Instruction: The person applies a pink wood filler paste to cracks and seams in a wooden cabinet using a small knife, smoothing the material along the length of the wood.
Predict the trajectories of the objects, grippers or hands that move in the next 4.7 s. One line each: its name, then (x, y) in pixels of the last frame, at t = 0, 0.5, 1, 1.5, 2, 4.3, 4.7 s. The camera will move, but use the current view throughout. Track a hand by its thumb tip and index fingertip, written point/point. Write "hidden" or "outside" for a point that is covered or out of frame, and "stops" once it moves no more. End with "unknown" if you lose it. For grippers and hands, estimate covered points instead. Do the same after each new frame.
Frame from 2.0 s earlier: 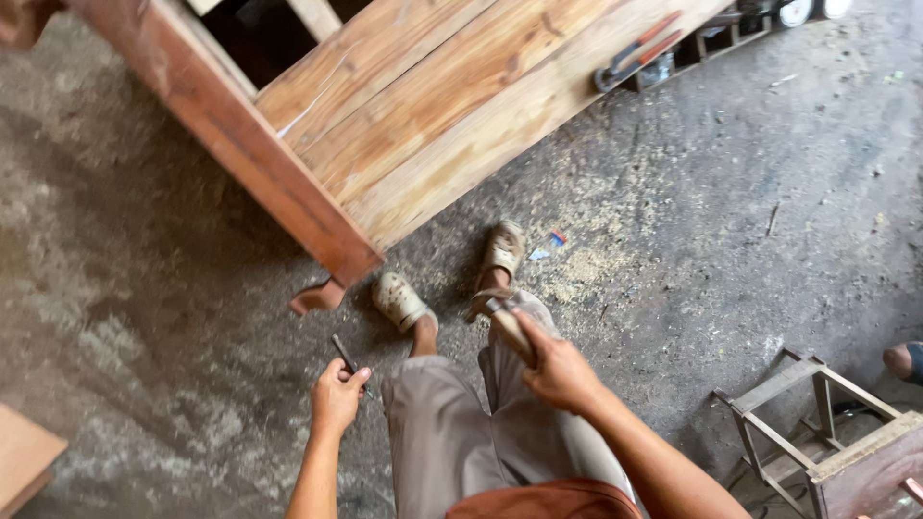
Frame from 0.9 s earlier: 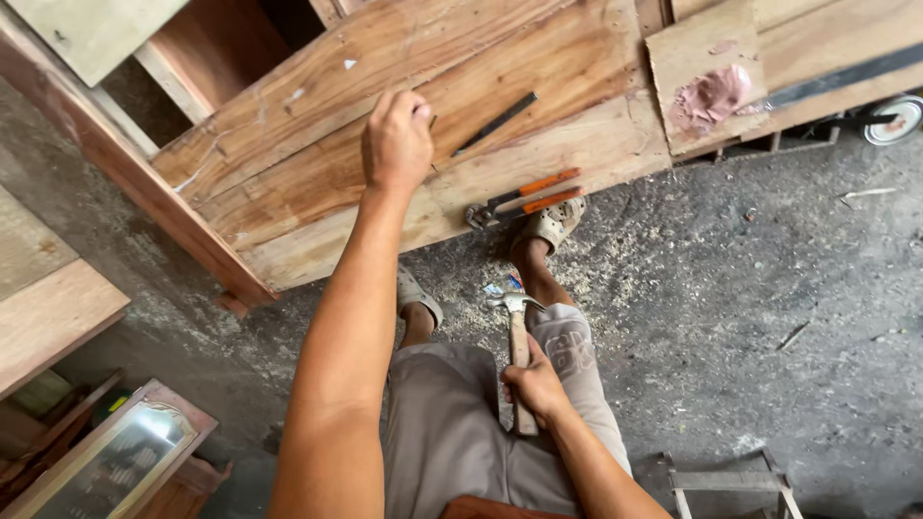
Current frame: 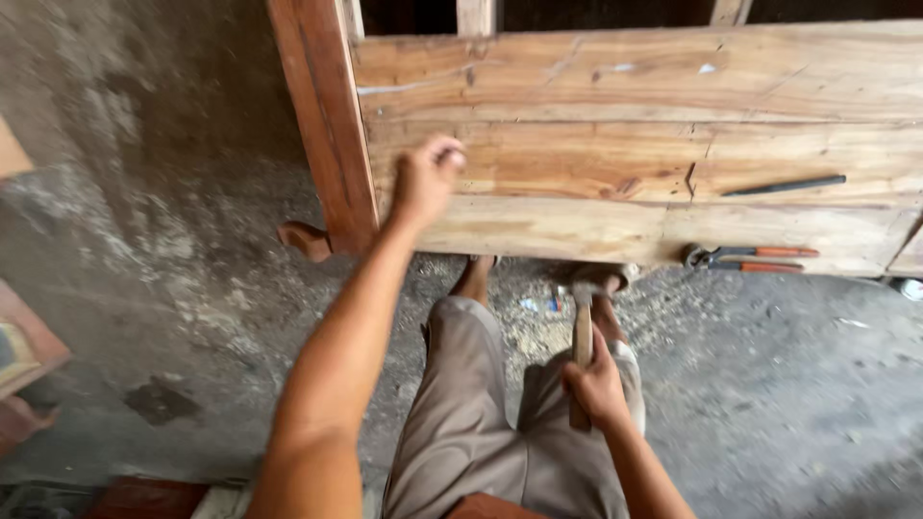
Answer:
claw hammer with wooden handle: (583, 343) (529, 323) (550, 328) (710, 333) (906, 208) (766, 128) (805, 108)
left hand: (458, 157)/(462, 149) (435, 142)/(443, 142) (451, 138)/(453, 137) (648, 126)/(649, 124) (703, 101)/(704, 99) (649, 107)/(622, 53) (648, 91)/(633, 66)
right hand: (566, 370)/(583, 322) (516, 349)/(537, 296) (540, 366)/(565, 315) (704, 372)/(725, 313) (863, 254)/(918, 183) (795, 167)/(801, 88) (799, 155)/(829, 88)

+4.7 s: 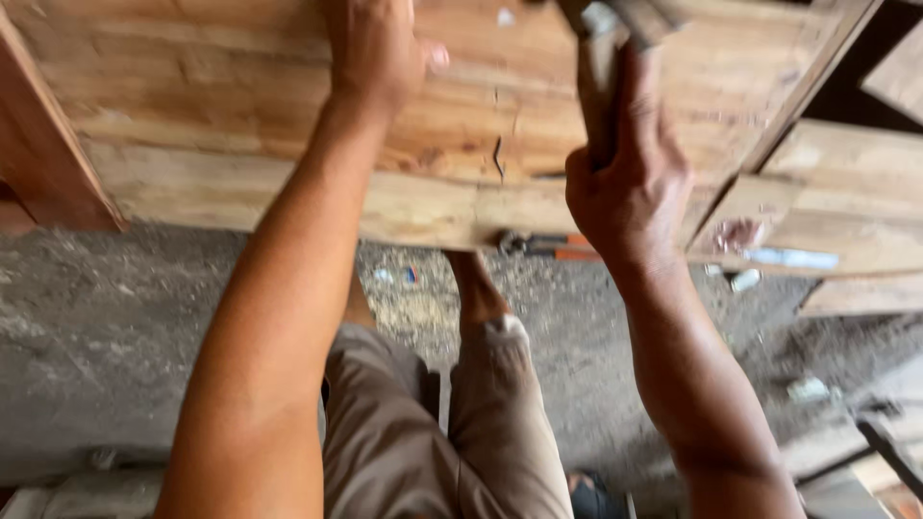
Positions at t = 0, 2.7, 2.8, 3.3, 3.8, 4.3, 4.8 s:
claw hammer with wooden handle: (600, 79) (695, 309) (692, 304) (693, 200) (692, 133) (608, 98) (634, 85)
dark tapered metal file: (549, 174) (597, 133) (578, 119) hidden hidden hidden hidden
left hand: (428, 28)/outside (566, 132)/(565, 127) (560, 111)/(558, 106) (514, 32)/(504, 46) (489, 32)/(498, 28) (489, 32)/outside (489, 50)/(512, 29)
right hand: (598, 140)/(619, 57) (663, 332)/(731, 292) (664, 328)/(732, 287) (671, 248)/(753, 190) (681, 180)/(714, 85) (655, 165)/(692, 26) (662, 170)/(739, 29)

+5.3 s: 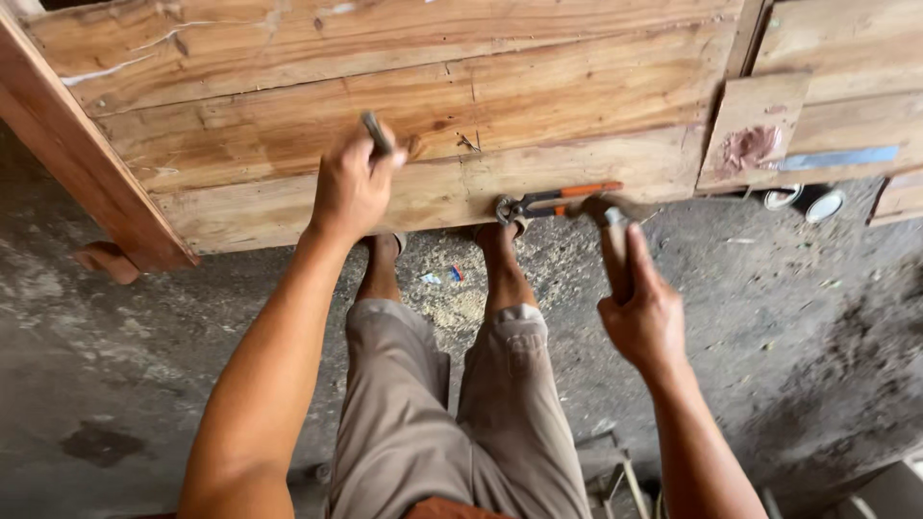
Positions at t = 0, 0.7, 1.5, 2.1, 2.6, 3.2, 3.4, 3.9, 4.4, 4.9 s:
claw hammer with wooden handle: (616, 255) (546, 341) (650, 335) (677, 318) (594, 325) (915, 114) (900, 97) (905, 72) stops
dark tapered metal file: (376, 134) hidden hidden (377, 199) stops
small steel knife: (836, 159) (836, 159) (836, 159) (836, 159) (836, 159) (836, 159) (836, 159) (836, 159) (823, 196) (794, 176)
left hand: (393, 151)/(382, 147) (428, 204)/(426, 192) (500, 145)/(491, 146) (481, 164)/(482, 149) (523, 164)/(522, 155) (608, 86)/(618, 78) (599, 92)/(606, 83) (590, 112)/(597, 97) (703, 115)/(719, 89) (749, 106)/(763, 72)
right hand: (617, 288)/(638, 215) (540, 376)/(569, 317) (653, 377)/(684, 319) (689, 361)/(708, 302) (617, 364)/(628, 301) outside (920, 136)/outside (845, 170)/(854, 152) (782, 226)/(792, 220) (745, 200)/(754, 187)

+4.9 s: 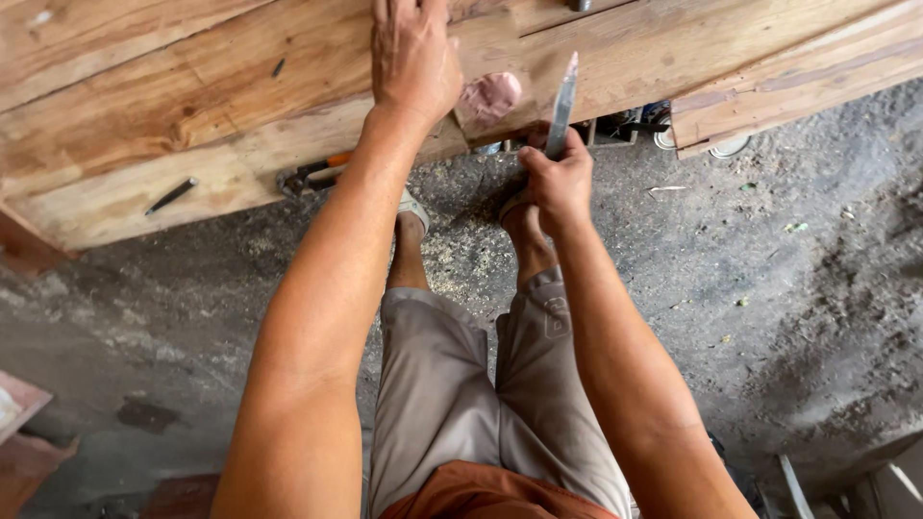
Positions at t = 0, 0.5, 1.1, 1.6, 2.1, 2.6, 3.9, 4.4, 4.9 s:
small steel knife: (561, 111) (529, 244) (296, 281) (126, 168) (149, 84) (345, 137) outside (62, 97) (49, 89)
small board with pink filler: (487, 78) (469, 236) (126, 246) (133, 266) (193, 280) (288, 280) (102, 288) (35, 227) (86, 230)
left hand: (451, 32)/outside (424, 210)/(425, 205) (81, 237)/(88, 232) (85, 264)/(93, 262) (136, 274)/(145, 270) (229, 278)/(235, 273) (42, 287)/(47, 283) outside (10, 223)/(17, 216)
right hand: (521, 149)/(534, 131) (527, 264)/(531, 233) (350, 287)/(365, 265) (277, 164)/(277, 142) (265, 60)/(277, 59) (431, 136)/(443, 131) (54, 187)/(65, 176) (238, 140)/(241, 92) (224, 147)/(215, 96)

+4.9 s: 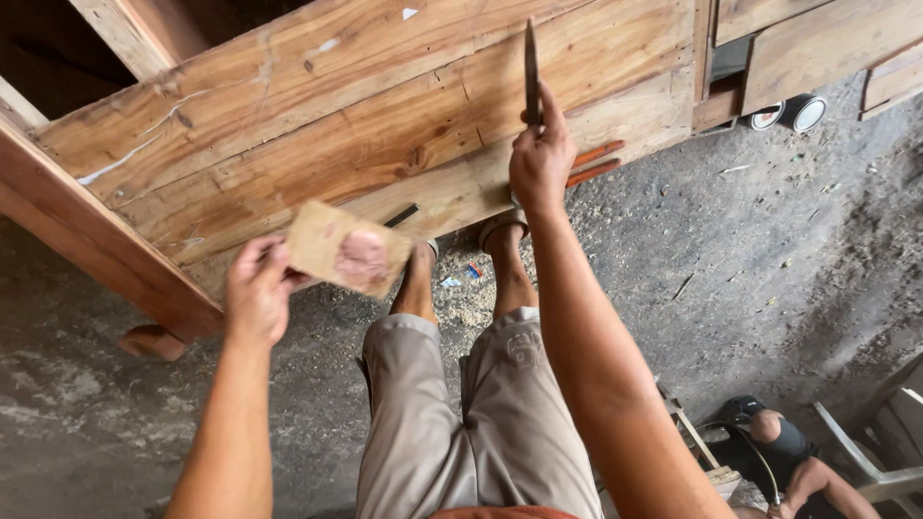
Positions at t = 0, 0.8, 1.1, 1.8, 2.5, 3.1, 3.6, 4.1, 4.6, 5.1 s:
small steel knife: (531, 75) (549, 44) (644, 25) outside (687, 12) (581, 46) outside (686, 2) (582, 51) (476, 151)
small board with pink filler: (348, 249) (450, 186) stops
left hand: (281, 251)/(286, 242) (420, 105)/(399, 82) (407, 44)/(289, 28) (405, 39)/(310, 27) (404, 37)/(290, 27) (407, 41)/(294, 29) (407, 40)/(294, 28) (407, 42)/(302, 30) (403, 43)/(282, 38) (347, 84)/(288, 59)
right hand: (524, 141)/(528, 94) (562, 99)/(547, 46) (643, 69)/(652, 27) (702, 32)/outside (656, 66)/(675, 22) (606, 87)/(614, 31) (689, 46)/outside (668, 61)/(690, 13) (569, 105)/(596, 53) (511, 188)/(502, 137)

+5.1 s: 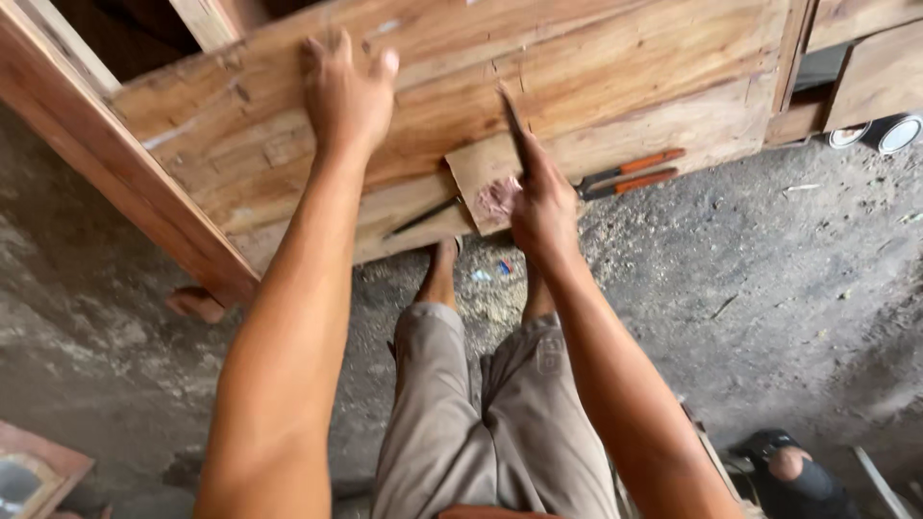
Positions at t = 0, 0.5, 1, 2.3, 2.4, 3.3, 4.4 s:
dark tapered metal file: (423, 218) (438, 183) (337, 171) (284, 182) stops
small steel knife: (516, 133) (511, 217) (524, 221) (543, 76) (528, 54) (569, 28) (526, 24)
left hand: (393, 47)/(337, 14) (437, 224)/(422, 174) (331, 178)/(329, 180) (399, 136)/(321, 40) (398, 132)/(320, 34) (387, 124)/(312, 23) (397, 114)/(319, 13)
right hand: (547, 176)/(546, 121) (532, 252)/(528, 232) (542, 249)/(539, 231) (580, 92)/(573, 87) (567, 72)/(558, 64) (612, 35)/(588, 31) (577, 26)/(554, 19)

